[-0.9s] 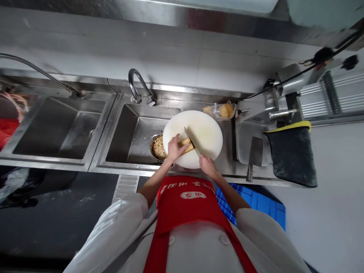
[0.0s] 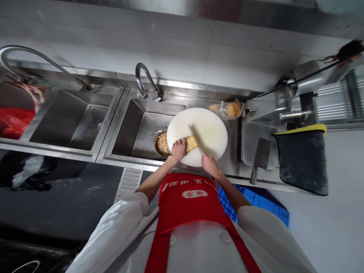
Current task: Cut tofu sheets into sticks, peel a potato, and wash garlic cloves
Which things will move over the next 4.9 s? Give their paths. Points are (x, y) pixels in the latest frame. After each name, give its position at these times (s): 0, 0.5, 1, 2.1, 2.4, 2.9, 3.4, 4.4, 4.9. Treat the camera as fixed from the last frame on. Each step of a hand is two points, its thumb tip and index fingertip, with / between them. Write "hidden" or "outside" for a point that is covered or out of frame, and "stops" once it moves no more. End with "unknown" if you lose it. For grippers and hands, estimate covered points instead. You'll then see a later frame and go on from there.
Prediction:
steel cleaver with black handle: (196, 139) (195, 138) (195, 136) (198, 142) (195, 138) (196, 137) (190, 132) stops
left hand: (187, 152)/(185, 138) (181, 144)/(175, 141) (191, 142)/(191, 142) stops
right hand: (204, 157)/(203, 155) (203, 156)/(203, 156) (204, 154)/(203, 148) (208, 160)/(208, 157) (203, 155)/(203, 152) (205, 152)/(206, 151) (198, 146)/(199, 145) (200, 145)/(201, 145) (197, 147)/(198, 146)

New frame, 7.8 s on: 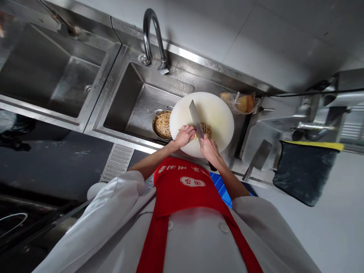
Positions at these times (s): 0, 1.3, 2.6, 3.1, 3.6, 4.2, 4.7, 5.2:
steel cleaver with black handle: (197, 121) (191, 120) (192, 121) (188, 121) (191, 123) (188, 122) (194, 122) (194, 122)
left hand: (195, 134)/(195, 135) (193, 135)/(193, 136) (193, 135)/(192, 136) (191, 136)/(191, 137) (191, 136)/(191, 137) (185, 133)/(181, 128) (192, 134)/(190, 131) (195, 136)/(195, 136)
right hand: (203, 140)/(203, 139) (197, 139)/(197, 137) (198, 141)/(199, 139) (195, 140)/(194, 139) (196, 143)/(197, 142) (194, 140)/(194, 139) (200, 140)/(200, 138) unknown

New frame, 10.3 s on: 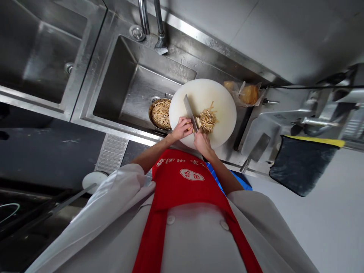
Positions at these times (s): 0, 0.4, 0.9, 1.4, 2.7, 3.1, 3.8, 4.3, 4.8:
left hand: (192, 129)/(193, 128) (192, 130)/(192, 129) (192, 129)/(192, 129) (190, 130)/(191, 129) (191, 133)/(191, 126) (190, 134)/(191, 125) (183, 119)/(179, 109) (181, 121)/(178, 110) (181, 122)/(179, 110)

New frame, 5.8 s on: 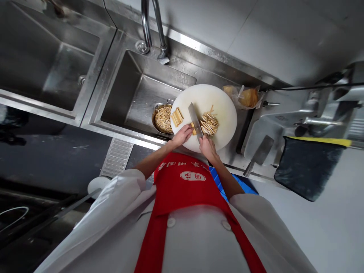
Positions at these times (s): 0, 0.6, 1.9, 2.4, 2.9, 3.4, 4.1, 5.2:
steel cleaver with black handle: (196, 121) (195, 121) (193, 120) (191, 118) (194, 117) (199, 116) (193, 138) (193, 141)
left hand: (193, 133)/(196, 131) (193, 131)/(195, 131) (192, 133)/(195, 133) (192, 133)/(195, 132) (178, 113)/(182, 109) (177, 115)/(179, 114) (174, 129)/(173, 127) (189, 143)/(192, 140)
right hand: (202, 139)/(203, 138) (201, 140)/(203, 140) (199, 138)/(201, 139) (198, 136)/(199, 135) (202, 134)/(203, 134) (205, 135)/(206, 135) (204, 151)/(206, 151) (206, 156)/(208, 156)

